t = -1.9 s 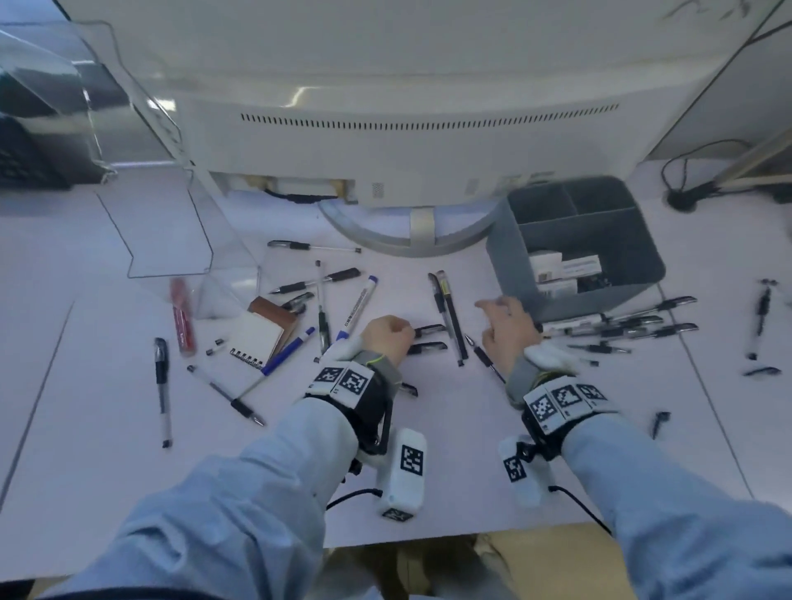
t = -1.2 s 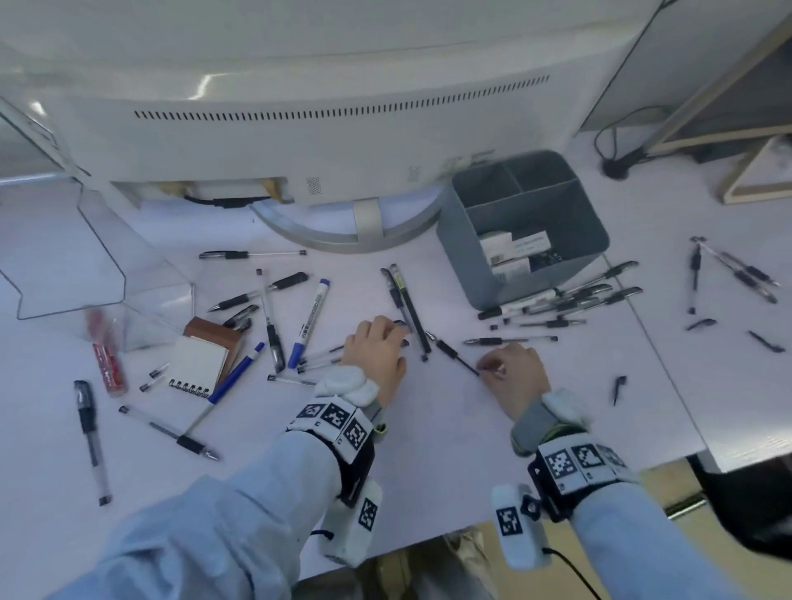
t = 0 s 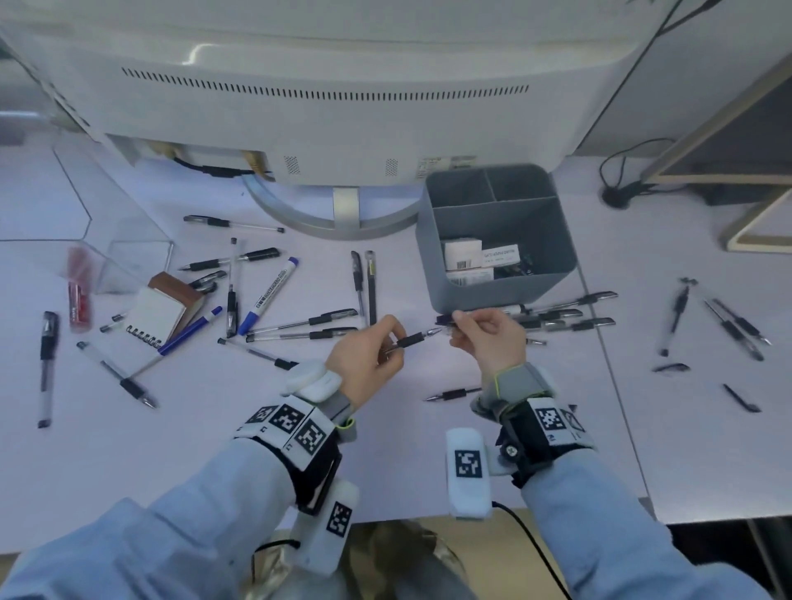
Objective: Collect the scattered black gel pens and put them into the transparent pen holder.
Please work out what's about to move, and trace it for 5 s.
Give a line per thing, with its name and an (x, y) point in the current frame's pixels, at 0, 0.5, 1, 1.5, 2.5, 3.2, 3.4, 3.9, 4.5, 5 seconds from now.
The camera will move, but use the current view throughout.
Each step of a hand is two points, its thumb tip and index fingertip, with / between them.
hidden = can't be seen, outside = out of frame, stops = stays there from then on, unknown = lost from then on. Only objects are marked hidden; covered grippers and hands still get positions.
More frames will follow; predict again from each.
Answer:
bunch of black gel pens: (559, 314) (559, 314) (559, 314) (559, 314) (559, 314) (559, 314) (559, 314) (559, 314) (559, 314) (540, 265)
black gel pen: (410, 340) (405, 331) (405, 322) (393, 306) (346, 279) (502, 295) (519, 296) (559, 292) hidden hidden
black gel pen: (458, 393) (458, 393) (445, 361) (420, 320) (411, 316) (498, 305) (520, 325) (540, 306) (553, 293) hidden
black pen cap: (445, 320) (421, 322) hidden hidden hidden hidden hidden hidden hidden hidden
black pen cap: (538, 374) (538, 374) (538, 374) (496, 360) (442, 309) hidden hidden hidden hidden hidden
left hand: (400, 346)/(402, 338) (423, 329)/(401, 319) (411, 328)/(414, 342) (402, 324)/(416, 333) (409, 319)/(417, 334) (472, 318)/(458, 335) (485, 321)/(487, 340) (505, 326)/(515, 349) (483, 330)/(466, 307) (459, 354)/(476, 309)
right hand: (454, 312)/(464, 320) (416, 298)/(425, 311) (441, 363)/(445, 363) (489, 342)/(505, 331) (458, 306)/(465, 297) (486, 309)/(497, 295) (504, 300)/(509, 283) (519, 297)/(513, 302) (527, 278)/(527, 288) (542, 266)/(546, 265)

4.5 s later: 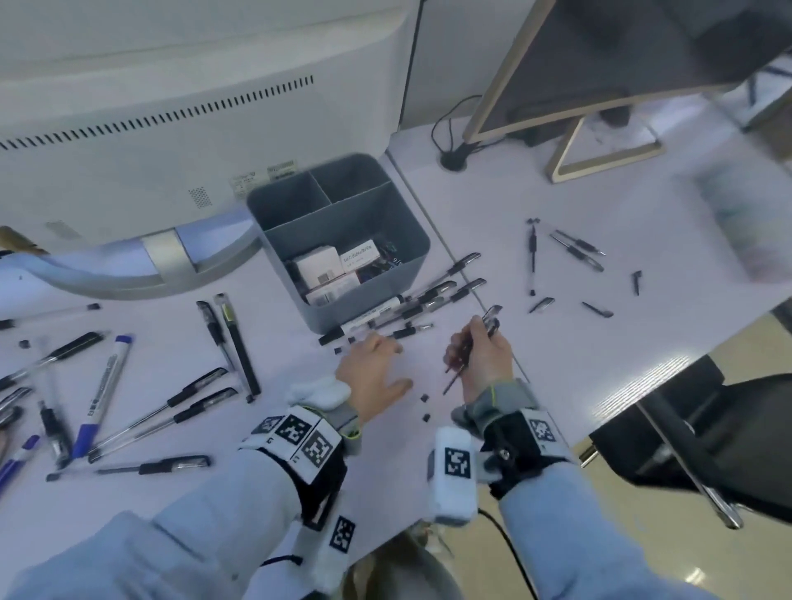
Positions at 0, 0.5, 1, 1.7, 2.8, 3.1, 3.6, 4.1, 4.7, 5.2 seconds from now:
bunch of black gel pens: (427, 301) (465, 312) (618, 358) (612, 316) (516, 357) (612, 359) (525, 349) (544, 311) (664, 337) (605, 337)
black gel pen: (532, 257) (532, 257) (532, 257) (532, 257) (532, 257) (532, 257) (567, 273) (605, 260) outside outside
black pen cap: (541, 304) (541, 304) (541, 304) (541, 304) (541, 304) (541, 304) (541, 304) (618, 309) outside (781, 345)
left hand: (409, 373)/(399, 344) (384, 394)/(410, 347) (502, 332)/(506, 324) (489, 313)/(505, 286) (500, 339)/(500, 336) (474, 317)/(459, 306) (463, 285)/(460, 276) (466, 278)/(462, 280) (594, 325)/(552, 327) (552, 350)/(503, 346)
right hand: (468, 320)/(461, 333) (489, 308)/(498, 305) (602, 335)/(595, 329) (589, 307)/(586, 313) (486, 358)/(487, 366) (577, 360)/(582, 368) (522, 354)/(520, 345) (534, 330)/(533, 312) (613, 344)/(616, 345) (573, 361)/(578, 356)

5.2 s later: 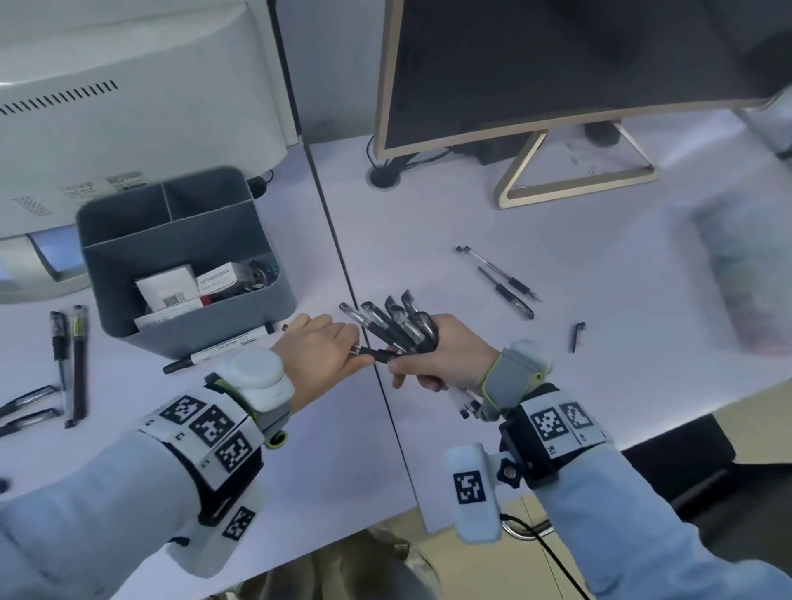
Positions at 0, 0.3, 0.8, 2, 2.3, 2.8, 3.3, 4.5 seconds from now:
bunch of black gel pens: (408, 334) (392, 359) (499, 305) (434, 346) (426, 316) (375, 278) outside outside
black gel pen: (369, 354) (361, 382) (354, 384) (328, 352) (334, 338) (307, 306) outside hidden
black gel pen: (505, 275) (505, 275) (505, 275) (339, 377) (347, 356) (316, 307) outside hidden
black pen cap: (385, 356) (374, 387) hidden hidden hidden hidden hidden hidden
black pen cap: (318, 442) (318, 442) (318, 442) (392, 380) (377, 352) (318, 286) hidden hidden
black pen cap: (577, 336) (577, 336) (577, 336) (577, 336) (577, 336) (577, 336) (577, 336) (115, 408)
left hand: (375, 359)/(337, 367) (376, 379)/(349, 374) (343, 399)/(350, 419) (334, 368)/(335, 406) (337, 352)/(342, 381) (313, 316)/(323, 333) outside outside
right hand: (393, 364)/(395, 358) (380, 397)/(386, 389) (494, 324)/(503, 320) (418, 378)/(424, 376) (404, 345)/(403, 342) (356, 306)/(354, 304) outside outside

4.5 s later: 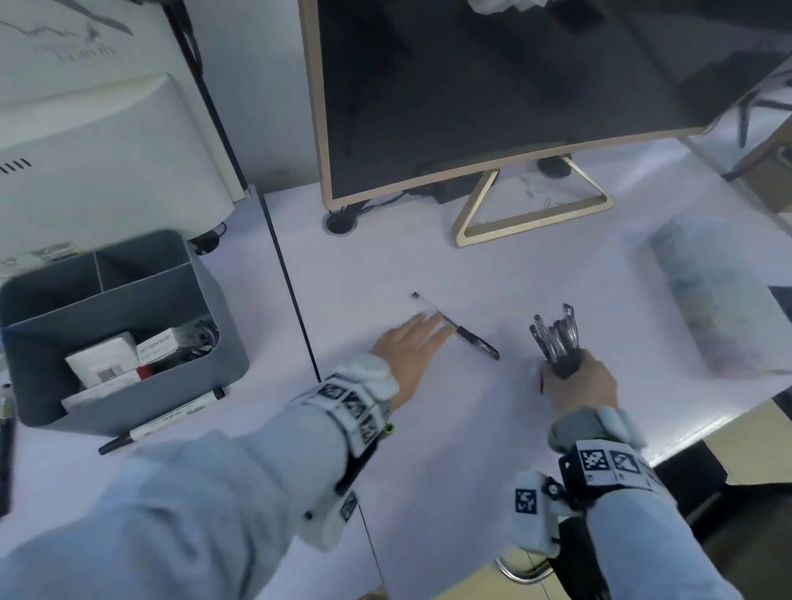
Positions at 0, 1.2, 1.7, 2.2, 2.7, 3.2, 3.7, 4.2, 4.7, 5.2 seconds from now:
bunch of black gel pens: (561, 349) (536, 412) (558, 402) (514, 374) (411, 330) (341, 262) (348, 254) (338, 297) (353, 292) (343, 304)
black gel pen: (457, 327) (418, 393) (383, 352) (294, 353) (282, 316) (267, 264) (285, 243) (311, 274) hidden hidden
black gel pen: hidden (363, 367) (363, 367) (363, 367) (217, 295) (168, 234) (208, 225) (250, 245) hidden hidden
black gel pen: hidden (309, 341) (309, 341) (309, 341) (309, 341) (309, 341) (309, 341) (309, 341) (309, 341) (174, 234)
black pen cap: (542, 381) (518, 459) (535, 447) (491, 419) (392, 370) (356, 308) (369, 300) hidden hidden hidden
left hand: (411, 354)/(449, 317) (413, 403)/(409, 405) (379, 361)/(376, 360) (309, 363)/(301, 370) (295, 337)/(293, 330) (264, 279)/(279, 301) (302, 274)/(293, 286) (331, 292)/(335, 287) (306, 265)/(317, 258) (268, 289)/(263, 282)
right hand: (543, 364)/(558, 363) (528, 434)/(539, 429) (549, 424)/(550, 417) (504, 399)/(506, 388) (377, 345)/(384, 345) (321, 263)/(322, 259) (323, 256)/(321, 252) (313, 305)/(313, 297) (320, 303)/(332, 295) (313, 314)/(321, 309)

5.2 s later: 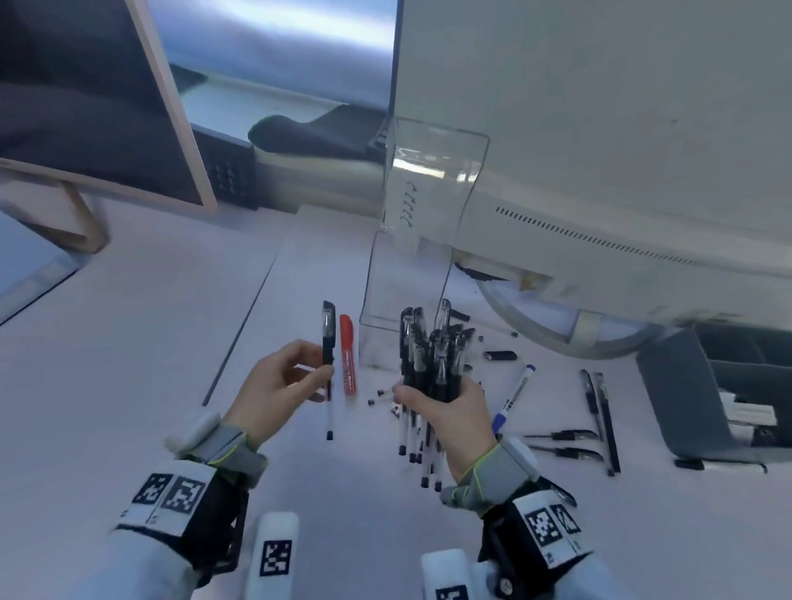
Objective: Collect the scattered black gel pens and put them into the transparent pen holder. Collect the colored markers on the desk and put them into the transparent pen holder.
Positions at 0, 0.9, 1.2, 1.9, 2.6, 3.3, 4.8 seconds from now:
bunch of black gel pens: (432, 374) (480, 277) (467, 272) (447, 324) stops
small spiral notebook: (576, 408) (576, 408) (576, 408) (576, 408) (465, 371) (392, 373) (392, 373)
blue pen: (387, 369) (387, 369) (387, 369) (387, 369) (452, 389) (433, 307) (449, 363)
black gel pen: (381, 306) (381, 306) (381, 306) (381, 306) (381, 306) (438, 327) hidden
black gel pen: (357, 291) (357, 291) (357, 291) (357, 291) (357, 291) (391, 313) (452, 372)
left hand: (334, 367)/(333, 363) (477, 277)/(466, 265) (471, 276)/(450, 258) (383, 343)/(401, 339) (429, 389)/(435, 365) (360, 349)/(372, 318) (500, 387)/(499, 389)
right hand: (395, 387)/(403, 381) (458, 282)/(466, 281) (452, 283)/(456, 270) (498, 315)/(479, 305) (457, 407)/(460, 397) (425, 327)/(441, 319) (517, 363)/(532, 319)

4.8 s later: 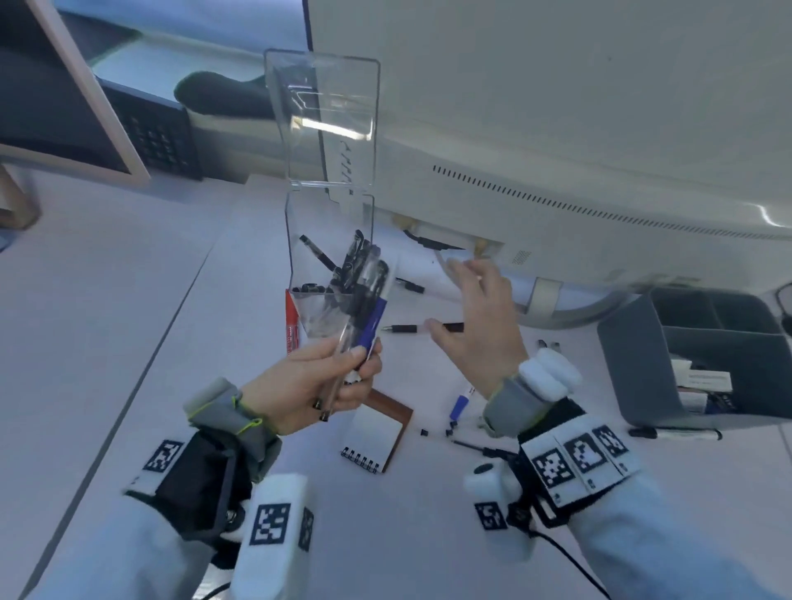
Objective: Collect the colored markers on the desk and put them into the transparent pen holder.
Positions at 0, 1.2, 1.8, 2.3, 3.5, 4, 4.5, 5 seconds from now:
red marker: (292, 322) (403, 304) (363, 345) (405, 302) (283, 286) (259, 219) (292, 259) (238, 249)
black gel pen: hidden hidden (527, 362) (442, 348) hidden hidden hidden hidden
black pen with yellow accent: (565, 392) (565, 392) (565, 392) (565, 392) (236, 298) (173, 210) (230, 257) (126, 247)
black gel pen: (413, 287) (413, 287) (413, 287) (413, 287) (413, 287) (413, 287) (313, 199) hidden
left hand: (374, 352)/(383, 352) (408, 311)/(405, 303) (382, 366)/(361, 347) (405, 316)/(394, 312) (304, 318)/(293, 322) (252, 254)/(244, 224) (292, 292)/(284, 264) (275, 278)/(273, 268)
right hand: (419, 322)/(433, 273) (553, 287)/(544, 286) (490, 402)/(486, 379) (435, 401)/(418, 385) (404, 244)/(421, 240) (375, 249)/(383, 253) (360, 214)/(357, 208) (285, 264)/(306, 299)

